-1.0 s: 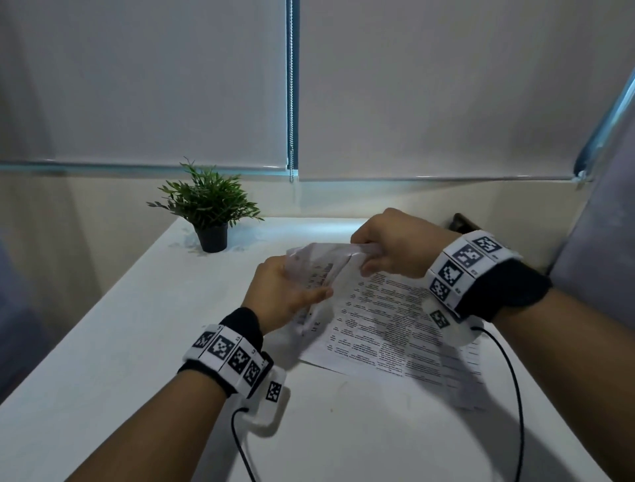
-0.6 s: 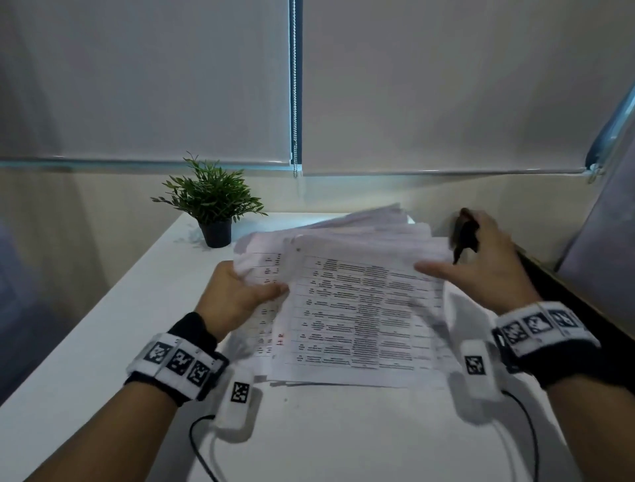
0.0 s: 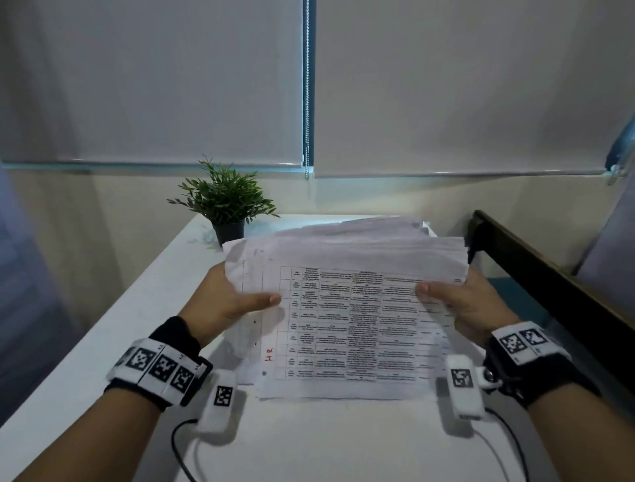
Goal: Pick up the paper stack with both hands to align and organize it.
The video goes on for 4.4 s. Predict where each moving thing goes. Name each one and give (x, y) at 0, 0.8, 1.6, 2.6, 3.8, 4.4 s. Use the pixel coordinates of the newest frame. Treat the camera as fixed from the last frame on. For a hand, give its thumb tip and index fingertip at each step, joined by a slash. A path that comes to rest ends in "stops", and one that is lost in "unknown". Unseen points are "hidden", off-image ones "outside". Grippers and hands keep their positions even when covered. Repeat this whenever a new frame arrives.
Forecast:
stack of printed papers: (349, 313) (361, 293) (367, 291) (369, 293) (362, 265) (359, 266)
left hand: (275, 300)/(277, 266) (304, 276)/(296, 255) (264, 221)/(296, 239) (312, 270)/(293, 250) (312, 208)/(239, 127) (319, 267)/(317, 245)
right hand: (423, 298)/(413, 270) (422, 273)/(423, 251) (460, 230)/(441, 251) (421, 279)/(424, 256) (400, 256)/(395, 240) (394, 269)/(395, 254)

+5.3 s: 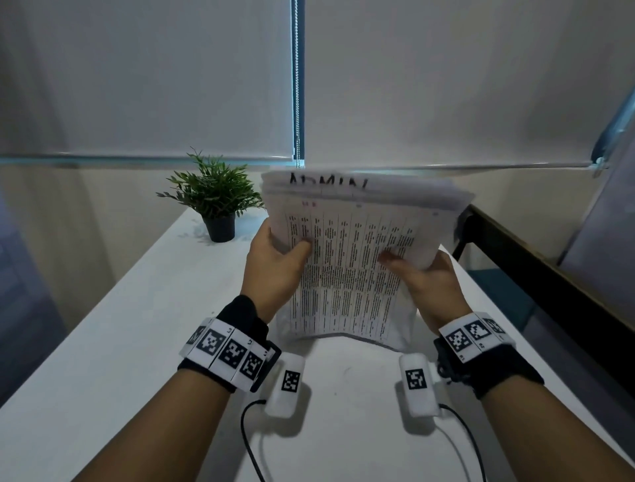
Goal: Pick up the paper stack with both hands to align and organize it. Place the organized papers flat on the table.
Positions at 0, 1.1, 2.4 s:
stack of printed papers: (352, 260) (320, 320) (319, 330)
left hand: (306, 241)/(300, 222) (280, 331)/(271, 334) (299, 363)/(314, 291)
right hand: (378, 256)/(383, 241) (357, 314)/(373, 294) (325, 340)/(326, 291)

